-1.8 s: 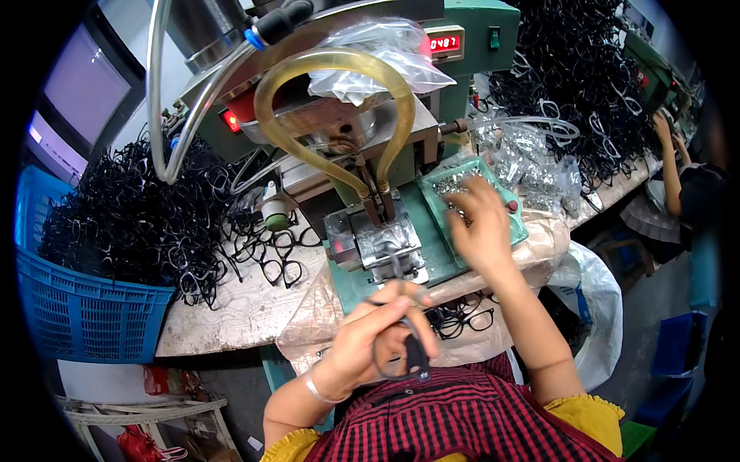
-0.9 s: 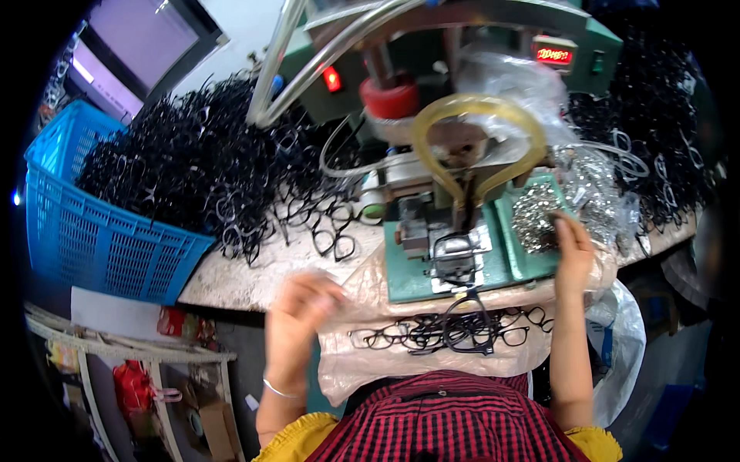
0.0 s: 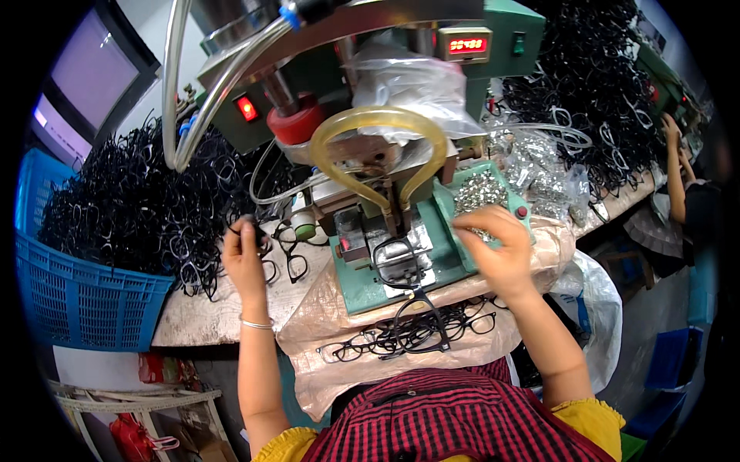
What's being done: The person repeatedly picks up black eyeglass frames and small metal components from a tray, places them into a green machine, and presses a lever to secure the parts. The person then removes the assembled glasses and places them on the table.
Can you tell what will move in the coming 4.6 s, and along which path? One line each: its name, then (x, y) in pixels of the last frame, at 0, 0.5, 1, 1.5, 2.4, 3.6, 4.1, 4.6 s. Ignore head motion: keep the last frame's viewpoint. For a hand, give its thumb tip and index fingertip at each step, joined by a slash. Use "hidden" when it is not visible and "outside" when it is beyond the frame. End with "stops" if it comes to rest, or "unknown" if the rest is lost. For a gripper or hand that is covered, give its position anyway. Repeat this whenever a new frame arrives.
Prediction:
black eyeglass frame: (257, 245) (263, 272) (398, 289) (379, 280) (361, 285) hidden hidden hidden
black eyeglass frame: hidden hidden hidden hidden hidden (284, 216) (408, 289) (425, 293)
left hand: (247, 225)/(253, 220) (283, 269)/(280, 248) (404, 309)/(409, 303) (407, 294)/(419, 289) (218, 261)/(212, 260) (285, 226)/(287, 210) (414, 310)/(417, 298) (416, 309)/(419, 293)
right hand: (463, 232)/(461, 219) (407, 230)/(424, 182) (487, 222)/(493, 211) (457, 220)/(459, 208) (458, 201)/(462, 198) (402, 231)/(416, 191) (495, 230)/(501, 223) (468, 202)/(465, 193)

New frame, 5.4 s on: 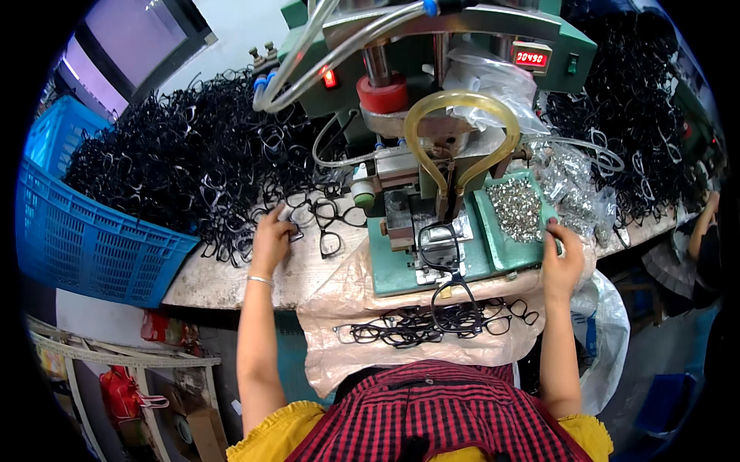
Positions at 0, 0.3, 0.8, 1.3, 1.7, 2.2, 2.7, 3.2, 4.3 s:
black eyeglass frame: (289, 219) (290, 203) (337, 230) (331, 189) (428, 284) (411, 258) (394, 267) hidden hidden
left hand: (282, 234)/(291, 227) (284, 204)/(283, 204) (317, 240)/(322, 228) (349, 208)/(347, 191) (432, 293)/(434, 291) (425, 276)/(434, 270) (272, 224)/(267, 213) (277, 224)/(276, 225) (234, 148)/(243, 150)
right hand: (551, 236)/(554, 229) (517, 242)/(518, 231) (454, 213)/(467, 182) (448, 216)/(460, 181) (493, 225)/(493, 200) (500, 210)/(505, 200) (489, 232)/(489, 225) (523, 228)/(524, 216) (461, 240)/(471, 185)

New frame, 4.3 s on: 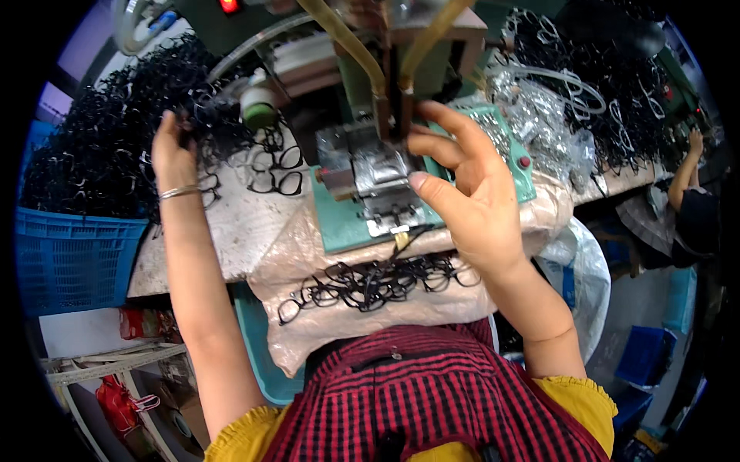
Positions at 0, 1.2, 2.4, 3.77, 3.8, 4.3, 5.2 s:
black eyeglass frame: (191, 129) (402, 230) (402, 230) hidden hidden hidden hidden
black eyeglass frame: hidden hidden (256, 209) (395, 223) (395, 223) (395, 223) hidden
left hand: (168, 113)/(178, 113) (281, 311)/(280, 303) (198, 192)/(238, 198) (261, 162)/(245, 161) (244, 146)/(233, 150) (216, 143)/(221, 147) (216, 199)/(223, 179)
right hand: (413, 179)/(423, 111) (506, 153)/(507, 144) (408, 151)/(424, 117) (473, 161)/(474, 153) (473, 162)/(474, 155) (456, 165)/(454, 157) (399, 149)/(415, 110)

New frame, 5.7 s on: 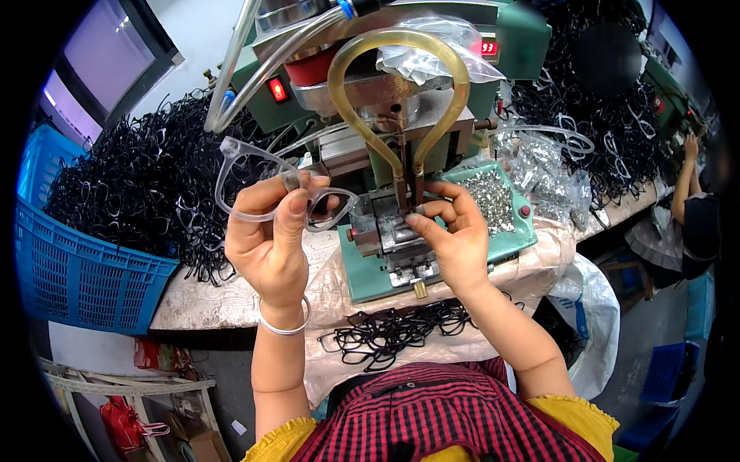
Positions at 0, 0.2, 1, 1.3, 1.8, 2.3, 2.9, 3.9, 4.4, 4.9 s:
clear eyeglass frame: (286, 187) (282, 192) (420, 275) (418, 277) (418, 277) (418, 277) (418, 277) (418, 277) (418, 277) hidden
black eyeglass frame: hidden hidden hidden hidden hidden (289, 262) (257, 217) (421, 278) stops
black eyeglass frame: hidden hidden hidden hidden hidden hidden hidden (246, 239) (255, 258) (268, 249)
left hand: (298, 198)/(294, 183) (292, 197)/(291, 183) (400, 311)/(398, 299) (231, 263)/(233, 257) (265, 241)/(265, 228) (280, 247)/(289, 254) (256, 204)/(293, 182) (276, 257)/(277, 253) (244, 236)/(249, 242) (260, 242)/(258, 245)
right hand: (412, 220)/(426, 190) (409, 218)/(423, 182) (476, 200)/(477, 194) (489, 196)/(488, 189) (486, 213)/(488, 205) (423, 212)/(432, 182) (420, 229)/(429, 189) (507, 201)/(507, 194) (541, 247)/(542, 240) (425, 211)/(436, 178)

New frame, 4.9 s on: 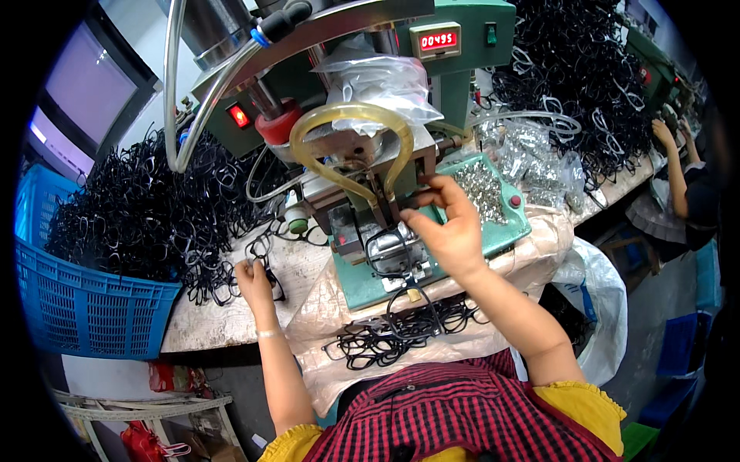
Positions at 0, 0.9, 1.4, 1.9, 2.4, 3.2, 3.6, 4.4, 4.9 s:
black eyeglass frame: (264, 266) (397, 278) (409, 284) (409, 284) (409, 284) hidden hidden hidden hidden
black eyeglass frame: hidden hidden hidden hidden (251, 270) (261, 212) (384, 295) (404, 283) (404, 283)
left hand: (255, 259)/(254, 263) (406, 293)/(409, 288) (310, 298)/(294, 286) (289, 229)/(285, 229) (239, 262)/(242, 259) (271, 230)/(273, 209) (385, 305)/(391, 295) (235, 305)/(228, 300) (212, 285)/(211, 277)
right hand: (407, 215)/(415, 180) (497, 201)/(497, 188) (471, 204)/(474, 200) (442, 188)/(445, 191) (465, 240)/(465, 231) (391, 226)/(406, 190) (429, 237)/(418, 202) (514, 195)/(509, 186) (531, 231)/(532, 224)

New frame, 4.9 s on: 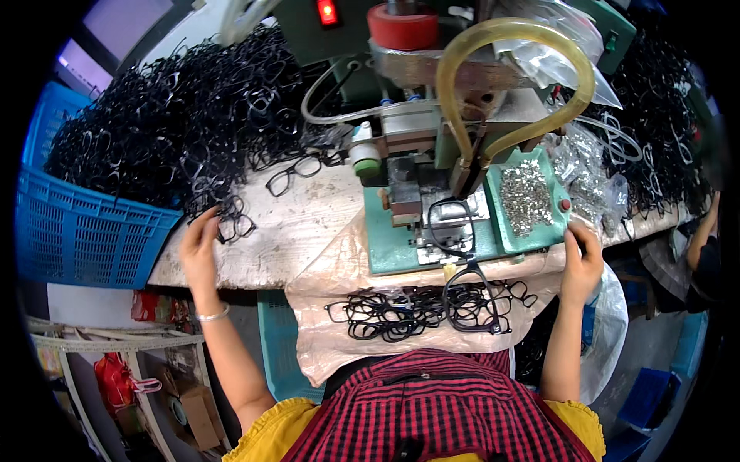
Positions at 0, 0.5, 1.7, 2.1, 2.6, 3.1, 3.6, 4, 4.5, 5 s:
black eyeglass frame: (294, 174) (290, 186) (455, 262) (458, 264) (458, 264) (458, 264) hidden hidden hidden hidden
black eyeglass frame: hidden hidden hidden hidden hidden (290, 200) (344, 231) (454, 258) (395, 251) hidden
left hand: (215, 222)/(214, 213) (285, 198)/(278, 200) (492, 323)/(473, 303) (333, 208)/(341, 191) (204, 208)/(203, 209) (271, 182)/(284, 184) (382, 231)/(387, 221) (450, 278)/(458, 269) (251, 193)/(249, 176) (251, 147)/(254, 137)
right hand: (569, 235)/(572, 229) (464, 182)/(470, 156) (498, 186)/(500, 178) (518, 170)/(518, 163) (528, 182)/(528, 174) (465, 185)/(478, 156) (465, 214)/(476, 157) (515, 189)/(520, 183) (512, 187)/(516, 187) (523, 174)/(521, 164)

